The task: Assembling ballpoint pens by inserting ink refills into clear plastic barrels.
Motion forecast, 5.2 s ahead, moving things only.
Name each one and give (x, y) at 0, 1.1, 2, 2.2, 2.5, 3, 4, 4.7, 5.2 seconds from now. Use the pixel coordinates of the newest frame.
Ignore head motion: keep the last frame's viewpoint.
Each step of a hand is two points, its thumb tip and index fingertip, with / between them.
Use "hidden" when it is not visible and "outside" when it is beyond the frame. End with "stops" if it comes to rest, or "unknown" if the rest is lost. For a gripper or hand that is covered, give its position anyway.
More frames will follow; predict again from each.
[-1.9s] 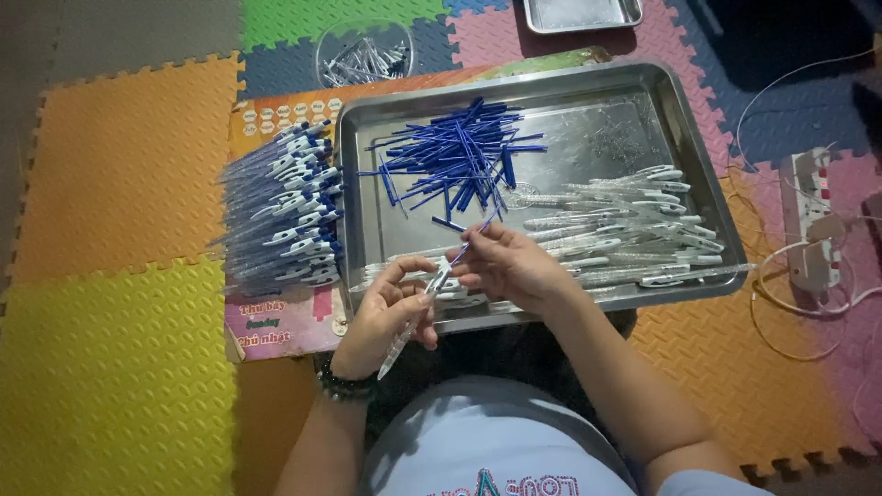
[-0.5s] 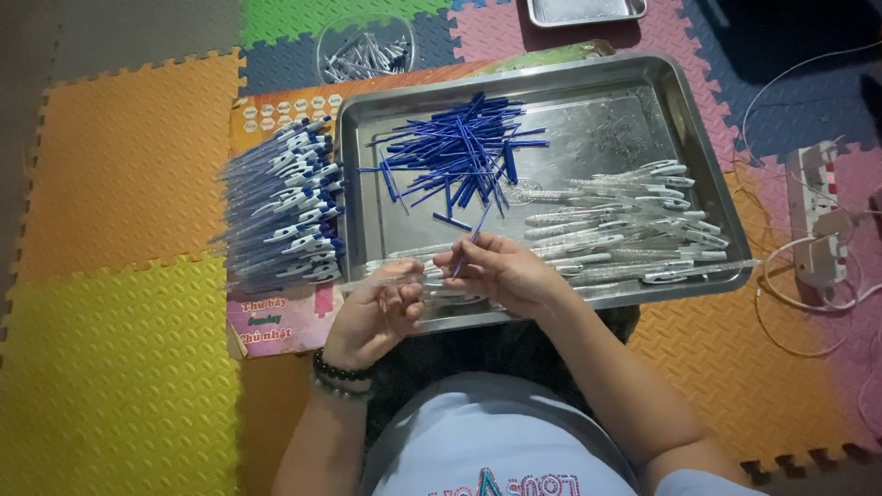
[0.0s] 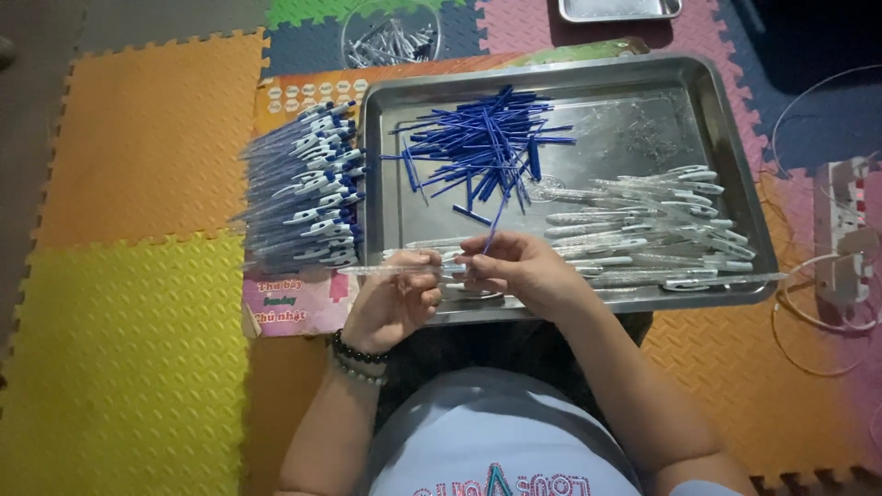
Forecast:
thin blue rod: (493, 227) (700, 68) (760, 116) (778, 158) (835, 177) (817, 174) (634, 196) (544, 234) (532, 249)
clear pen barrel with white clip: (407, 270) (420, 233) hidden hidden hidden hidden hidden hidden hidden
bunch of clear pen barrels: (446, 273) (446, 273) (454, 259) (491, 232) (677, 215) (682, 217) hidden hidden hidden
clear pen barrel with white clip: hidden hidden hidden hidden hidden hidden hidden (314, 238) (470, 266)
left hand: (421, 248)/(422, 261) (417, 251)/(440, 222) (439, 279)/(432, 258) (460, 259)/(464, 235) (627, 220)/(637, 209) (685, 266)/(677, 182) (307, 249)/(305, 223) (336, 238)/(335, 217) (471, 272)/(468, 238)
right hand: (476, 262)/(466, 248) (675, 124)/(678, 107) (706, 149)/(712, 136) (733, 163)/(753, 146) (763, 193)/(782, 181) (758, 181)/(773, 174) (582, 215)/(583, 212) (494, 246)/(499, 236) (488, 253)/(496, 244)

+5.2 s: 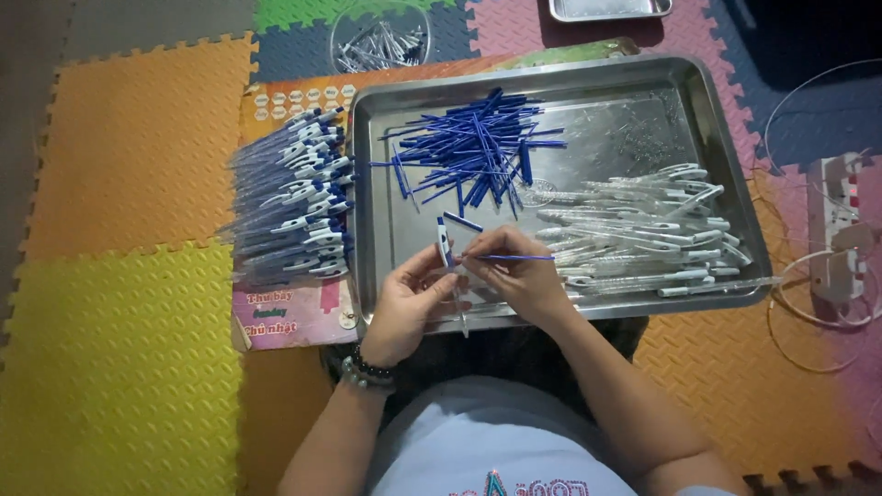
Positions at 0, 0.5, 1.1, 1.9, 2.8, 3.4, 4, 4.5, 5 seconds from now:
thin blue rod: (513, 258) (509, 256) (504, 263) (519, 216) (520, 202) hidden hidden (480, 238) (490, 229)
clear pen barrel with white clip: (452, 276) (455, 279) (457, 280) (463, 293) (462, 292) (459, 295) (429, 291) (415, 289) (411, 290)
blue pen plunger: (441, 222) (446, 226) (448, 224) (470, 237) (469, 230) (487, 148) hidden hidden hidden
left hand: (453, 281)/(450, 247) (458, 284)/(454, 251) (458, 283)/(453, 251) (465, 296)/(468, 263) (463, 293)/(468, 260) (459, 286)/(456, 249) (439, 263)/(437, 251) (432, 263)/(424, 264) (430, 263)/(424, 267)
right hand: (468, 263)/(477, 254) (465, 265)/(472, 256) (459, 271)/(465, 261) (468, 229)/(478, 239) (466, 218)/(466, 217) (463, 172)/(478, 135) (464, 236)/(450, 230) (507, 208)/(496, 204) (491, 228)/(478, 230)

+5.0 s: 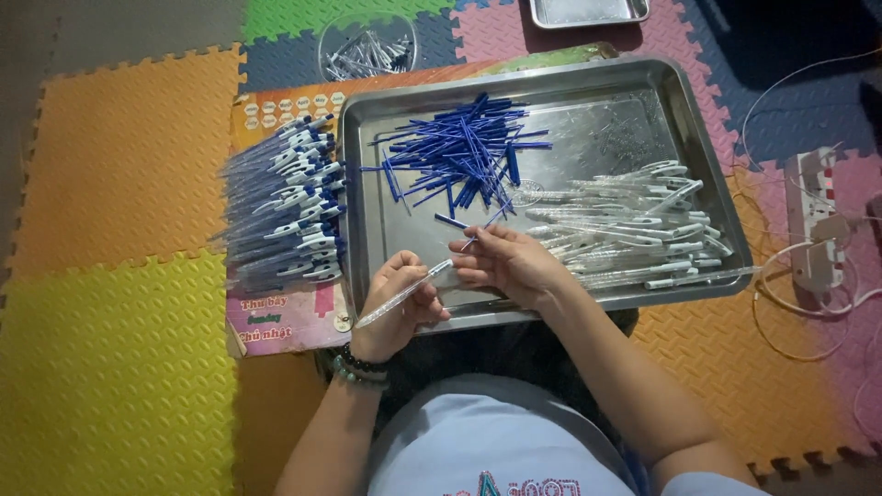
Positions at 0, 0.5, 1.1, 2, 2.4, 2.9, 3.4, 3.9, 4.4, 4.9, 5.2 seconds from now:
thin blue rod: (481, 231) (488, 226) (690, 73) (649, 130) (621, 150) (503, 225) (491, 242) (491, 247) (482, 288) (502, 219) (508, 224)
clear pen barrel with white clip: (405, 293) (409, 298) (424, 280) (428, 286) (428, 286) (428, 286) hidden hidden hidden hidden hidden
clear pen barrel with white clip: hidden hidden hidden hidden (288, 272) (406, 265) (445, 275) (448, 279) (447, 280) (455, 297) (456, 300)
blue pen plunger: hidden hidden hidden hidden hidden (391, 219) (430, 223) (432, 225) (432, 223) (458, 244) (464, 239)
left hand: (423, 266)/(417, 270) (429, 271)/(422, 272) (448, 287)/(447, 274) (311, 298)/(311, 268) (313, 298)/(315, 282) (411, 262)/(410, 244) (445, 281)/(440, 248) (445, 283)/(439, 252) (446, 281)/(440, 251) (455, 299)/(455, 263) (456, 300)/(461, 264)
right hand: (482, 230)/(470, 232) (478, 243)/(474, 235) (645, 122)/(653, 112) (602, 153)/(604, 149) (569, 175)/(573, 172) (459, 253)/(462, 240) (451, 265)/(453, 252) (450, 267)/(454, 253) (449, 269)/(448, 267) (457, 233)/(463, 239) (465, 227)/(461, 233)

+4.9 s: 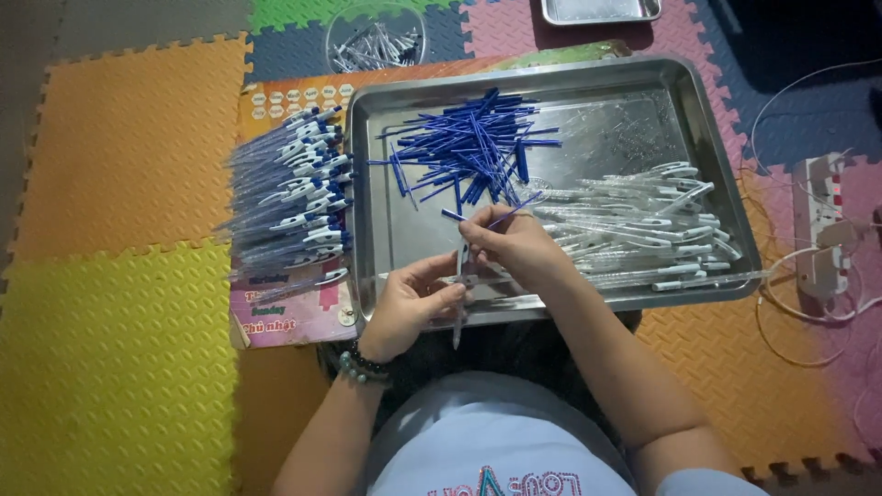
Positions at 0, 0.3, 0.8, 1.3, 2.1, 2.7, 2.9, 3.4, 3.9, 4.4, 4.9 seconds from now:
thin blue rod: (510, 214) (516, 218) (518, 213) (527, 208) hidden hidden (470, 233) (480, 227) (513, 226) (687, 126) (692, 127)
clear pen barrel with white clip: (460, 291) (462, 294) (460, 294) (459, 295) (447, 288) (442, 298) (439, 305) (430, 309) (433, 307) (412, 267) (418, 265)
blue pen plunger: (464, 237) (471, 232) (477, 227) (480, 220) (458, 198) hidden hidden hidden hidden hidden hidden
left hand: (460, 292)/(460, 256) (461, 293)/(467, 258) (460, 295)/(466, 258) (459, 294)/(466, 260) (448, 276)/(444, 240) (444, 278)/(447, 254) (445, 286)/(450, 258) (433, 287)/(444, 262) (438, 286)/(448, 258) (413, 275)/(433, 249) (423, 274)/(433, 255)
right hand: (464, 226)/(469, 233) (473, 220)/(468, 226) (482, 204)/(469, 208) (484, 205)/(471, 200) (470, 210)/(462, 194) (462, 229)/(448, 238) (475, 222)/(464, 227) (486, 216)/(477, 221) (474, 249)/(471, 229) (631, 143)/(640, 115) (651, 140)/(668, 118)

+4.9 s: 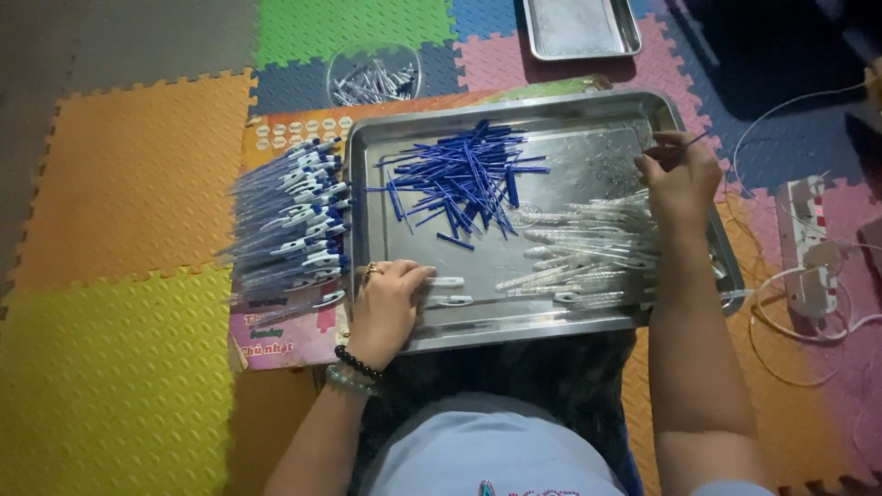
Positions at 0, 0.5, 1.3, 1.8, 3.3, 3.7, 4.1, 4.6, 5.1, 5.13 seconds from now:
thin blue rod: (679, 147) (606, 183) (484, 242) (516, 235) (486, 277) (482, 296) (511, 246) (487, 212) (483, 218) (483, 218)
clear pen barrel with white clip: (296, 310) (295, 307) (298, 308) (396, 287) (442, 288) (444, 289) (443, 294) (445, 301) stops
left hand: (422, 290)/(432, 272) (342, 301)/(344, 283) (302, 325)/(311, 292) (413, 294)/(404, 263) (446, 290)/(434, 254) (445, 292)/(433, 256) (449, 290)/(440, 254) (448, 301)/(443, 268) stops
right hand: (641, 160)/(656, 139) (571, 190)/(561, 187) (480, 247)/(469, 259) (479, 248)/(474, 243) (446, 281)/(455, 272) (441, 281)/(451, 282) (465, 256)/(469, 240) (440, 245)/(452, 245) (445, 230)/(438, 234) (447, 227)/(439, 231)

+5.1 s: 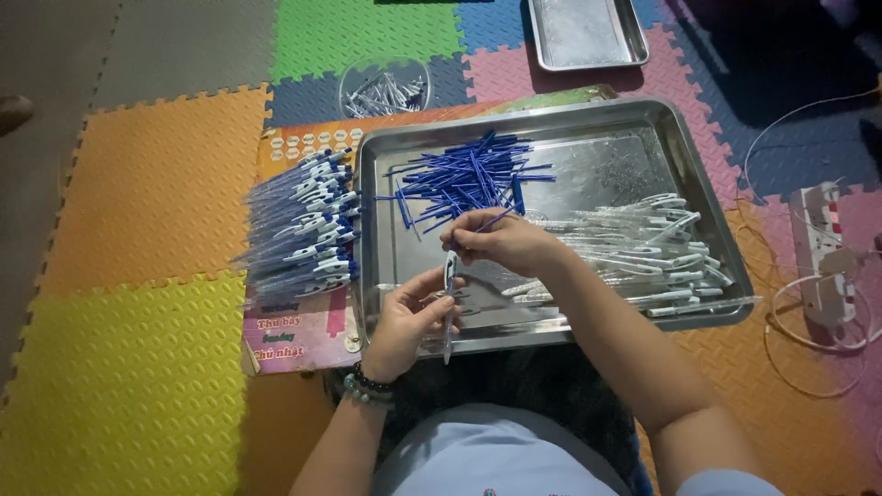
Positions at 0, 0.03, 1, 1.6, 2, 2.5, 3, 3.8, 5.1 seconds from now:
thin blue rod: (489, 222) (489, 222) (486, 220) (493, 217) (506, 204) (482, 177) (452, 222) (449, 234) (532, 174)
clear pen barrel with white clip: (449, 306) (449, 306) (448, 305) (446, 304) (449, 307) (448, 307) (434, 294) (448, 317) (428, 299)
blue pen plunger: (452, 244) (452, 244) (453, 243) (453, 235) (457, 220) hidden hidden hidden hidden
left hand: (450, 300)/(451, 269) (449, 300)/(450, 269) (450, 298)/(450, 266) (449, 296)/(450, 266) (452, 299)/(448, 262) (448, 294)/(449, 262) (431, 280)/(438, 259) (451, 306)/(447, 260) (437, 294)/(439, 260)
right hand: (452, 233)/(445, 237) (454, 231)/(446, 234) (449, 239)/(446, 240) (455, 232)/(441, 211) (462, 216)/(460, 198) (468, 201)/(483, 165) (447, 242)/(448, 246) (453, 220)/(448, 206) (537, 162)/(533, 160)

